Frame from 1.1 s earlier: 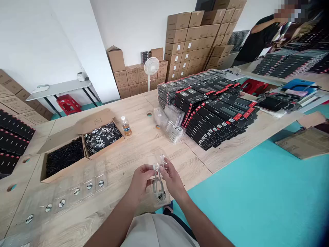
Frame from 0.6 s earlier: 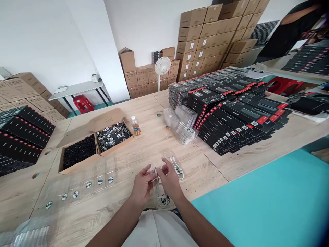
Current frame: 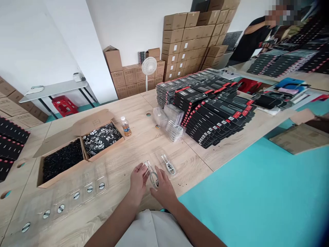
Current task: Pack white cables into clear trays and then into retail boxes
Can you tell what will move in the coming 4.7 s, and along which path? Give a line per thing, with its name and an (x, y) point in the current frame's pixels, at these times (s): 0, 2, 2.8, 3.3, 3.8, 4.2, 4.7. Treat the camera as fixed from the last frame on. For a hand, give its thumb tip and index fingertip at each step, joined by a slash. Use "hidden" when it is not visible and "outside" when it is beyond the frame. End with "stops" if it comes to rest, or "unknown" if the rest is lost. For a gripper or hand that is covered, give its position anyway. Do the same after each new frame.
coiled white cable: (153, 177) (165, 139) stops
clear plastic tray: (153, 176) (164, 138) (163, 140) stops
left hand: (146, 166)/(143, 163) (148, 181)/(145, 177) outside unknown
right hand: (154, 187)/(156, 166) (170, 147)/(168, 147) outside unknown

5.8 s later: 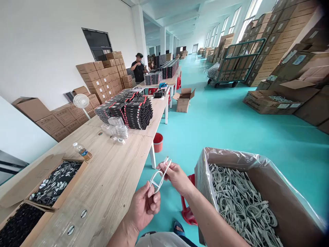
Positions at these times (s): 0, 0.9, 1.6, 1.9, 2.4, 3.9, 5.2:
coiled white cable: (158, 180) (144, 182) (122, 175) (116, 182) (106, 167) (97, 174) (101, 180)
clear plastic tray: (80, 209) (80, 209) (80, 209) (74, 219) (106, 183) (100, 183) (105, 187)
left hand: (150, 180)/(148, 196) (139, 183)/(142, 194) (103, 198)/(109, 198) (79, 214)/(85, 208) (102, 187)/(106, 186) (81, 173)/(85, 175) (86, 175)/(89, 176)
right hand: (161, 163)/(160, 172) (143, 173)/(143, 176) (117, 169)/(116, 169) (111, 175)/(111, 178) (101, 173)/(105, 171) (89, 170)/(91, 175) (95, 174)/(99, 178)

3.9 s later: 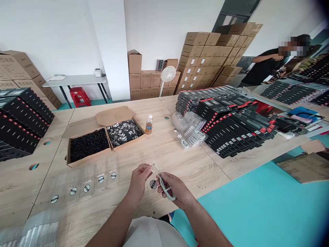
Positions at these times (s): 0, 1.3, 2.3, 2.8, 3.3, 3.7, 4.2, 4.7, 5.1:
coiled white cable: (166, 187) (161, 190) (156, 188) (152, 181) (158, 176) (161, 182) (163, 185) (156, 171) (155, 169)
clear plastic tray: (153, 183) (153, 188) (152, 185) (150, 177) (156, 172) (157, 176) (160, 181) (154, 170) (153, 168)
left hand: (152, 167)/(152, 170) (152, 169)/(152, 170) (149, 166)/(146, 170) (148, 160)/(145, 164) (154, 158)/(149, 160) (157, 164)/(155, 159) (162, 163)/(158, 164) (150, 155)/(148, 158) (149, 152)/(147, 155)
right hand: (161, 172)/(158, 177) (159, 176)/(160, 185) (148, 173)/(152, 181) (150, 172)/(151, 175) (159, 164)/(155, 167) (159, 169)/(160, 174) (161, 173)/(162, 180) (163, 178)/(163, 176) (162, 174)/(165, 166)

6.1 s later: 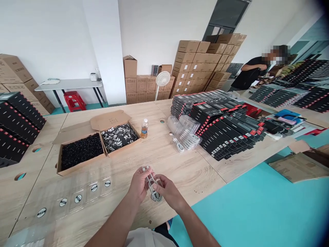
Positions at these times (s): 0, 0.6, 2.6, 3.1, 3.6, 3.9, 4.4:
left hand: (153, 166)/(150, 169) (154, 172)/(150, 166) (195, 226)/(195, 226) unknown

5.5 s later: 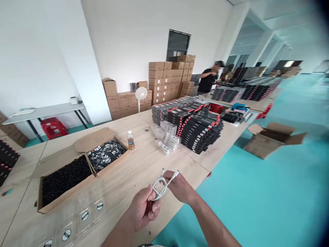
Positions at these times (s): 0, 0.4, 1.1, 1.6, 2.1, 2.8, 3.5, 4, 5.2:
coiled white cable: (160, 187) (142, 178) (146, 186) (149, 193) (152, 194) (150, 204) (136, 197) (140, 186) (139, 193)
clear plastic tray: (98, 198) (98, 198) (98, 198) (98, 198) (127, 204) (130, 213) (129, 203) (131, 193) (135, 191)
left hand: (150, 181)/(149, 197) (138, 175)/(138, 188) (141, 185)/(144, 200) (102, 214)/(106, 207) (136, 210)/(137, 204) (133, 193)/(128, 206) (124, 204)/(118, 209) (124, 181)/(120, 175) (131, 180)/(124, 172)
right hand: (160, 176)/(161, 185) (151, 171)/(148, 169) (148, 174)/(149, 168) (146, 181)/(143, 181) (145, 181)/(144, 186) (141, 200)/(143, 202) (136, 200)/(137, 201) (138, 188)/(140, 191) (135, 182)/(136, 188)

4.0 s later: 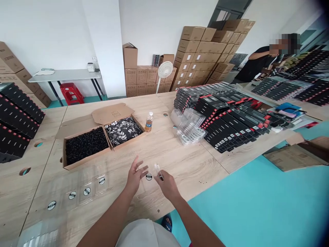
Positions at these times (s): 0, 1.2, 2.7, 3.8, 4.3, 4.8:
coiled white cable: (159, 174) (162, 186) (160, 183) (158, 179) (151, 169) (154, 170)
clear plastic tray: (149, 178) (158, 182) (154, 178) (155, 176) (150, 168) (153, 168)
left hand: (144, 166)/(139, 158) (155, 170)/(145, 158) (152, 163)/(147, 164) (159, 163)/(155, 165) (144, 153)/(142, 156) (149, 149)/(146, 152)
right hand: (156, 176)/(159, 180) (158, 173)/(159, 180) (157, 170)/(157, 174) (163, 172)/(161, 175) (158, 176)/(156, 180) (156, 178)/(156, 166)

